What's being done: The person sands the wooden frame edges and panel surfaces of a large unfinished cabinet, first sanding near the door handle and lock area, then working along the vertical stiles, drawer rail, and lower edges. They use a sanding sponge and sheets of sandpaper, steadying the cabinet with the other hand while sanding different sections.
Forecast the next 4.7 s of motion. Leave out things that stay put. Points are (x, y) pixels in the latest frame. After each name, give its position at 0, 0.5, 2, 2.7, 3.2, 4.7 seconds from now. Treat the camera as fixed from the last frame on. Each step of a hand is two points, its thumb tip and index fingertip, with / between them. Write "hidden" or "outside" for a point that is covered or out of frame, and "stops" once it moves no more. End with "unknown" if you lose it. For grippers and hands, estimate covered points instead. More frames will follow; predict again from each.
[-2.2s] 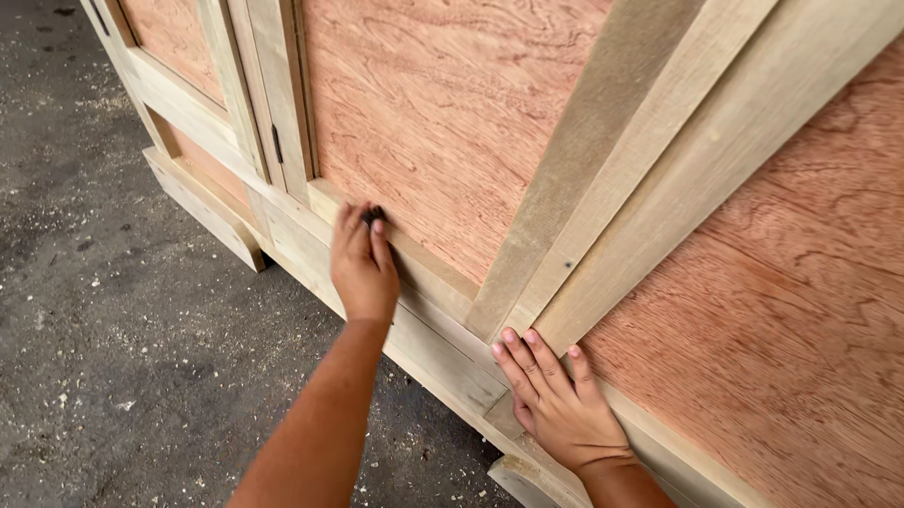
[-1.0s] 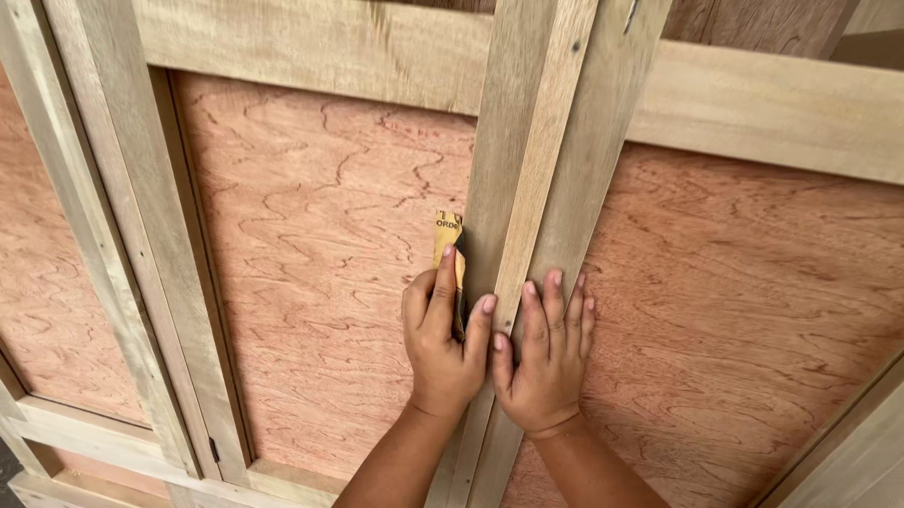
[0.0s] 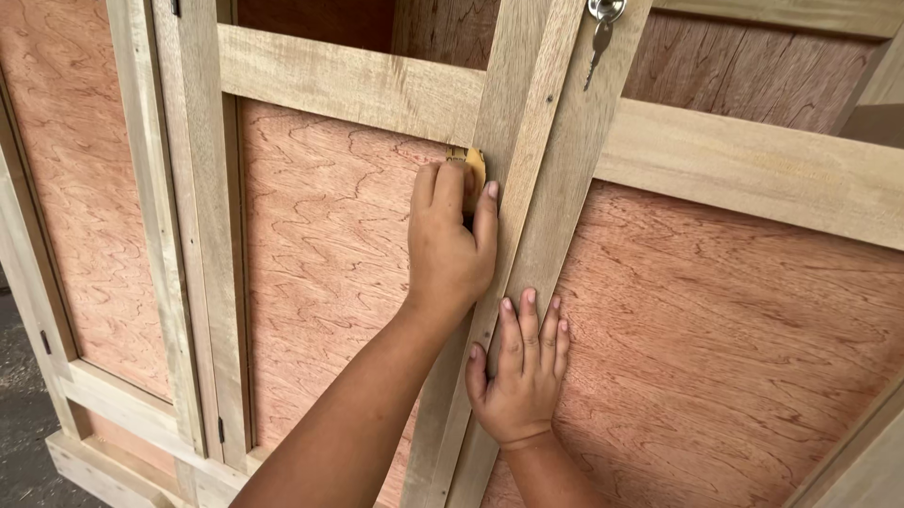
black sandpaper with yellow backing: (469, 169) (455, 246) (480, 146) (401, 476) (461, 375) (486, 209)
left hand: (484, 198)/(470, 186) (455, 283)/(458, 248) (495, 165)/(486, 188) (432, 495)/(415, 483) (480, 389)/(470, 382) (485, 262)/(493, 228)

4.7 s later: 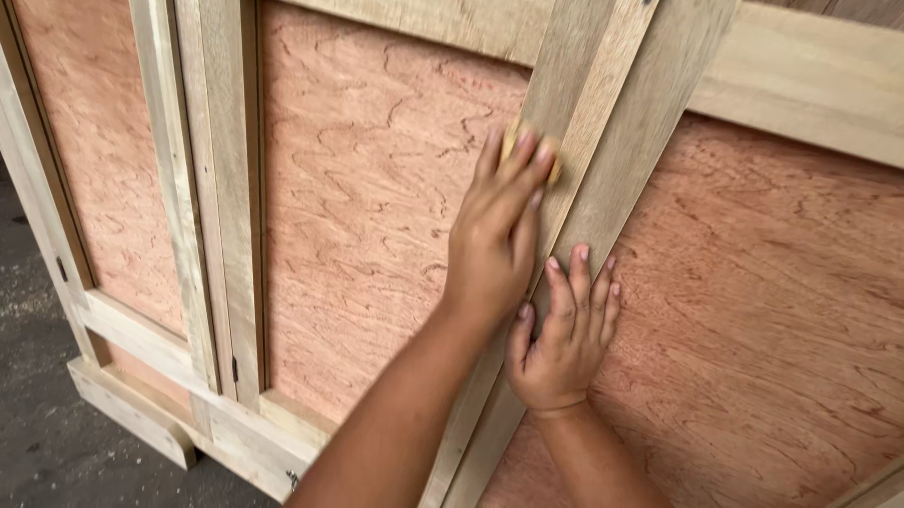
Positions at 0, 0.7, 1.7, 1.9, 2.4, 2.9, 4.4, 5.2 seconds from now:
black sandpaper with yellow backing: (533, 152) (472, 324) (475, 315) (425, 458) (467, 327) (457, 346) (422, 460) (429, 463)
left hand: (525, 213)/(539, 175) (491, 337)/(478, 343) (498, 327)/(484, 335) (444, 454)/(434, 458) (487, 333)/(475, 347) (476, 354)/(470, 354) (445, 450)/(433, 461) (443, 465)/(433, 480)
right hand: (531, 302)/(559, 256) (542, 291)/(567, 244) (543, 290)/(565, 245) (548, 293)/(573, 248) (535, 303)/(559, 258) (527, 307)/(549, 263) (559, 286)/(585, 235) (508, 412)/(530, 370)

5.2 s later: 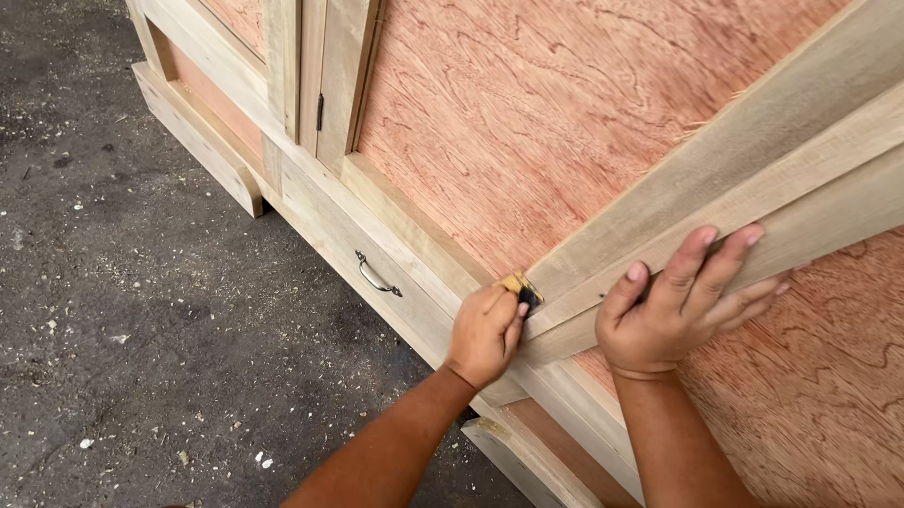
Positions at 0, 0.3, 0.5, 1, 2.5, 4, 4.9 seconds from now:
black sandpaper with yellow backing: (521, 291) (731, 103) (577, 224) (449, 238) (384, 189) (374, 171) (468, 266)
left hand: (537, 298)/(521, 309) (717, 170)/(693, 176) (590, 236)/(576, 236) (451, 250)/(461, 223) (404, 225)/(417, 212) (390, 172)/(357, 137) (466, 244)/(423, 210)
right hand: (643, 269)/(707, 229) (641, 270)/(715, 232) (653, 266)/(718, 227) (647, 271)/(713, 230) (653, 297)/(721, 264) (599, 292)/(675, 249) (604, 293)/(681, 249)

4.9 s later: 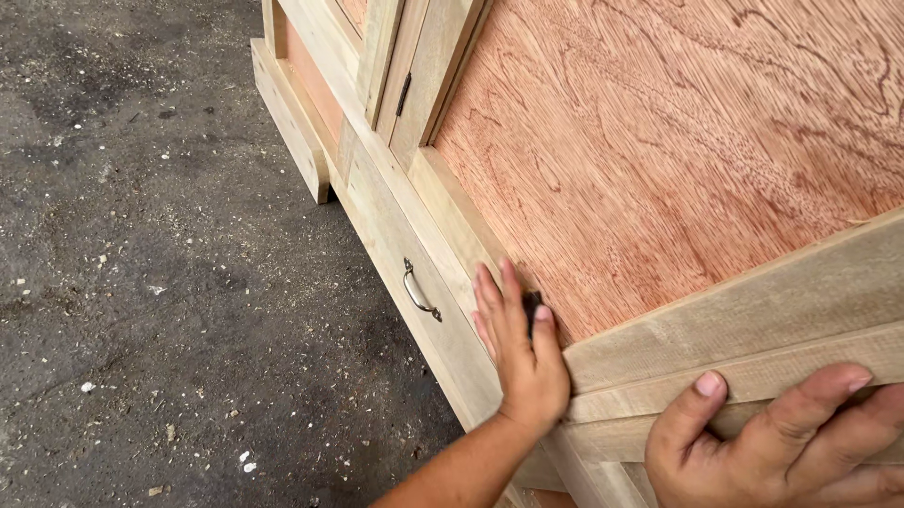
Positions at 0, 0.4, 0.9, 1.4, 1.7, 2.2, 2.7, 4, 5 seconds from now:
black sandpaper with yellow backing: (530, 309) (489, 234) (469, 220) (457, 215) (435, 226) (493, 342) (487, 374) (494, 382) (499, 397)
left hand: (534, 283)/(492, 232) (499, 230)/(467, 180) (483, 217)/(446, 169) (472, 209)/(438, 167) (453, 222)/(429, 184) (500, 315)/(467, 273) (496, 360)/(468, 319) (490, 365)/(504, 373) (493, 372)/(502, 371)
right hand: (709, 393)/(856, 364) (711, 389)/(860, 361) (662, 369)/(839, 359) (647, 359)/(801, 346) (639, 375)/(783, 362) (650, 388)/(808, 374) (659, 375)/(834, 369) unknown

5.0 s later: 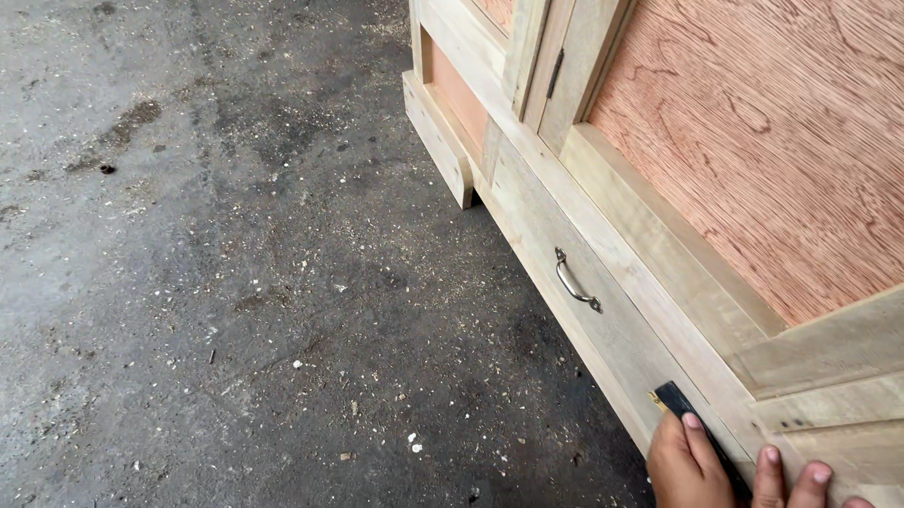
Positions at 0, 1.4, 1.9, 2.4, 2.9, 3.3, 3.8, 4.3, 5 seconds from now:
black sandpaper with yellow backing: (678, 406) (637, 435) (694, 396) (697, 423) (700, 453) (675, 455) (709, 456) (639, 495) (636, 494)
left hand: (669, 376)/(680, 376) (615, 375)/(623, 379) (727, 375)/(742, 382) (694, 386)/(709, 393) (711, 440)/(720, 454) (700, 450)/(701, 470) (720, 443)/(709, 471) (648, 478)/(647, 492) (646, 454)/(639, 454)
right hand: (719, 465)/(755, 417) (719, 502)/(745, 454) (676, 348)/(688, 334) (663, 364)/(647, 351) (747, 471)/(725, 450) (711, 462)/(685, 454) (745, 484)/(715, 461) (655, 480)/(646, 474) (665, 480)/(643, 460)

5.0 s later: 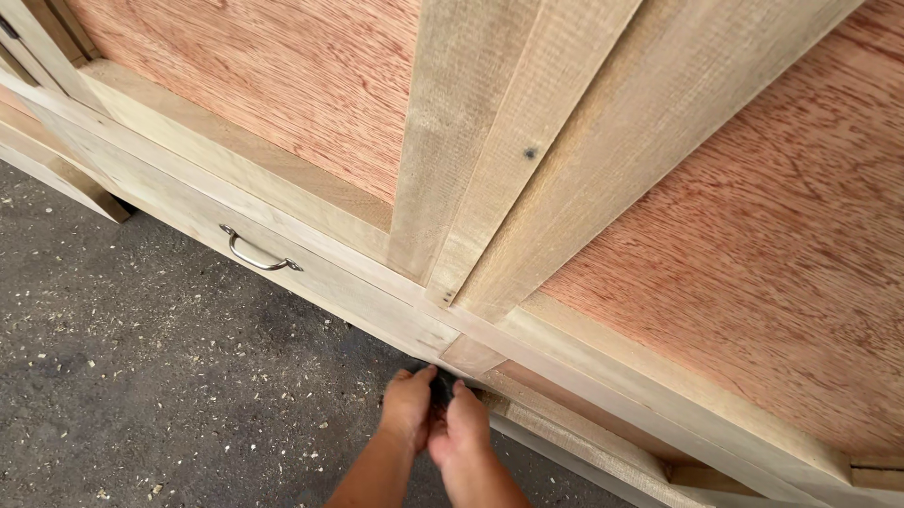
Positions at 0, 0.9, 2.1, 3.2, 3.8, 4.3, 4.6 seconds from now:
black sandpaper with yellow backing: (441, 385) (320, 301) (419, 389) (379, 363) (421, 382) (411, 370) (391, 362)
left hand: (432, 349)/(429, 352) (301, 306)/(307, 286) (412, 364)/(411, 364) (373, 349)/(402, 356) (398, 353)/(423, 363) (394, 346)/(421, 352) (379, 340)/(405, 343)
right hand: (455, 358)/(435, 353) (339, 303)/(321, 299) (437, 375)/(424, 365) (422, 350)/(421, 348) (448, 363)/(447, 360) (437, 352)/(438, 344) (429, 347)/(432, 337)

